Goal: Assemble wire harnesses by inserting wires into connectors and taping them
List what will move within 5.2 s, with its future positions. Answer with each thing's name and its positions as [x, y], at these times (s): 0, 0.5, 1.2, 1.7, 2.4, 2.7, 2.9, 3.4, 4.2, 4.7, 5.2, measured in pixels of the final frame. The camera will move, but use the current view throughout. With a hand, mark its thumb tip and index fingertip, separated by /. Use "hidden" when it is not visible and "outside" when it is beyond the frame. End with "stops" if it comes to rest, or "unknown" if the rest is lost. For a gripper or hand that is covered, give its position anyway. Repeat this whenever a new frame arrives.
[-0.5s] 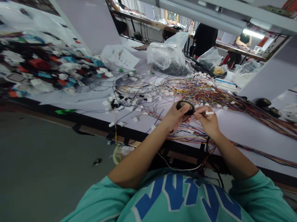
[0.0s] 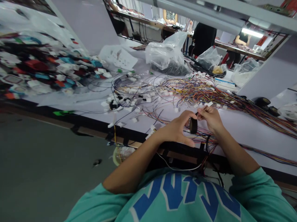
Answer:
black tape roll: [193, 126] [190, 108] [191, 116] [184, 110] [177, 120] [182, 121] [187, 115] [175, 119] [175, 127] [185, 110] hidden
multicolored wire harness: [198, 113] [196, 112] [195, 108] [178, 106] [174, 105] [170, 107] [171, 109] [177, 102] [175, 110] [180, 114] [191, 115]
left hand: [196, 137]/[195, 117] [192, 114]/[192, 116] [196, 122]/[191, 116] [180, 104]/[178, 111] [176, 106]/[173, 111] [174, 106]/[172, 107] [173, 109]/[172, 112] [178, 102]/[179, 104] [179, 113]/[178, 117] [178, 116]/[182, 118] [184, 112]/[185, 115]
right hand: [196, 108]/[199, 113] [192, 112]/[196, 112] [192, 108]/[197, 110] [185, 112]/[183, 110] [181, 119]/[174, 113] [181, 129]/[176, 127] [183, 119]/[182, 113] [180, 110]/[180, 116] [181, 131]/[173, 130] [186, 116]/[181, 113] [180, 113]/[182, 115]

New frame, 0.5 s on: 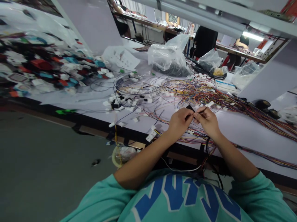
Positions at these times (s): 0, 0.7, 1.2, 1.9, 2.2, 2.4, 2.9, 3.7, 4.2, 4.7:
black tape roll: [190, 109] [192, 117] [184, 112] [177, 121] [182, 122] [187, 116] [175, 120] [175, 127] [185, 111] hidden
multicolored wire harness: [196, 113] [195, 110] [178, 107] [175, 106] [171, 108] [171, 110] [178, 103] [175, 111] [181, 115] [191, 116]
left hand: [192, 115]/[192, 117] [196, 123]/[192, 117] [181, 105]/[179, 112] [177, 107]/[173, 112] [174, 107]/[173, 108] [174, 109]/[173, 113] [178, 103]/[179, 105] [179, 114]/[179, 118] [179, 117]/[182, 119] [185, 113]/[185, 116]
right hand: [193, 113]/[196, 114] [192, 109]/[197, 111] [185, 113]/[183, 111] [181, 120]/[175, 114] [181, 130]/[176, 128] [183, 120]/[182, 114] [181, 111]/[180, 117] [181, 132]/[173, 131] [186, 117]/[181, 114] [181, 114]/[182, 116]

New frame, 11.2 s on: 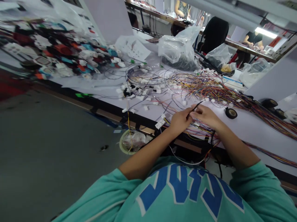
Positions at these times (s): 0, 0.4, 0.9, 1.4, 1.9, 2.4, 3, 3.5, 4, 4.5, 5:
multicolored wire harness: [191, 112] [193, 111] [192, 112] [188, 112] [183, 118] [177, 126] [182, 119] [164, 114] [161, 116] [158, 110] [157, 111]
left hand: [189, 116]/[192, 112] [191, 114]/[190, 115] [189, 114]/[188, 118] [190, 110]/[187, 116] [181, 119]/[184, 120] [167, 135]/[176, 137] [163, 128]/[172, 127] [152, 106]/[154, 101] [148, 96]/[142, 101] [148, 96]/[144, 94] [143, 93]/[146, 93]
right hand: [191, 112]/[191, 109] [193, 107]/[194, 110] [190, 110]/[189, 114] [191, 115]/[190, 117] [186, 118]/[186, 121] [179, 115]/[177, 113] [183, 101]/[182, 102] [148, 95]/[153, 101] [145, 107]/[146, 109] [143, 101]/[145, 103] [142, 103]/[147, 103]

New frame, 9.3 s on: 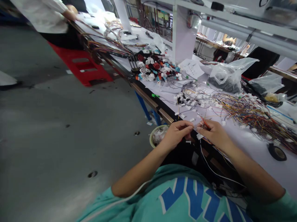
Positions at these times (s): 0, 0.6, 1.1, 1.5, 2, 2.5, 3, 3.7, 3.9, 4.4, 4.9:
multicolored wire harness: [204, 130] [212, 133] [216, 133] [215, 133] [215, 133] [215, 133] [214, 132] [214, 131] [215, 130] stops
white plastic connector: [191, 126] [200, 127] [202, 128] [200, 128] [200, 129] [200, 130] [202, 130] [208, 131] [206, 130] [204, 128] [202, 129]
left hand: [195, 128]/[194, 128] [204, 131]/[200, 125] [205, 132]/[202, 126] [204, 132]/[202, 127] [204, 132]/[203, 126] [203, 133]/[204, 129] [204, 133]/[205, 129] [211, 133]/[209, 134] [211, 129]/[208, 133] [208, 130]/[204, 125] [205, 132]/[203, 127]
right hand: [197, 128]/[199, 131] [208, 129]/[206, 131] [212, 132]/[211, 135] [210, 133]/[211, 136] [212, 133]/[212, 136] [210, 135]/[212, 137] [209, 133]/[210, 135] [210, 132]/[211, 130] [210, 130]/[212, 132] [213, 129]/[213, 130] [212, 130]/[214, 133]

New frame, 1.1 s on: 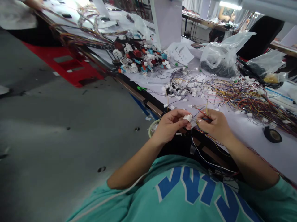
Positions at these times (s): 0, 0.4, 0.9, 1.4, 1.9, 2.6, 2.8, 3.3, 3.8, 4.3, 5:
white plastic connector: [188, 118] [186, 118] [186, 119] [187, 120] [189, 120] [194, 120] [192, 119] [189, 117] stops
left hand: [191, 122]/[189, 116] [190, 122]/[189, 117] [190, 122]/[190, 116] [190, 123]/[192, 119] [191, 123]/[193, 119] [197, 123]/[196, 123] [197, 118]/[195, 122] [193, 119]/[190, 114] [191, 121]/[190, 117] stops
right hand: [199, 121]/[199, 124] [198, 122]/[199, 125] [200, 123]/[200, 125] [198, 124]/[200, 126] [198, 122]/[199, 124] [199, 121]/[200, 120] [197, 120]/[199, 121] [201, 118]/[201, 119] [200, 119]/[202, 122] stops

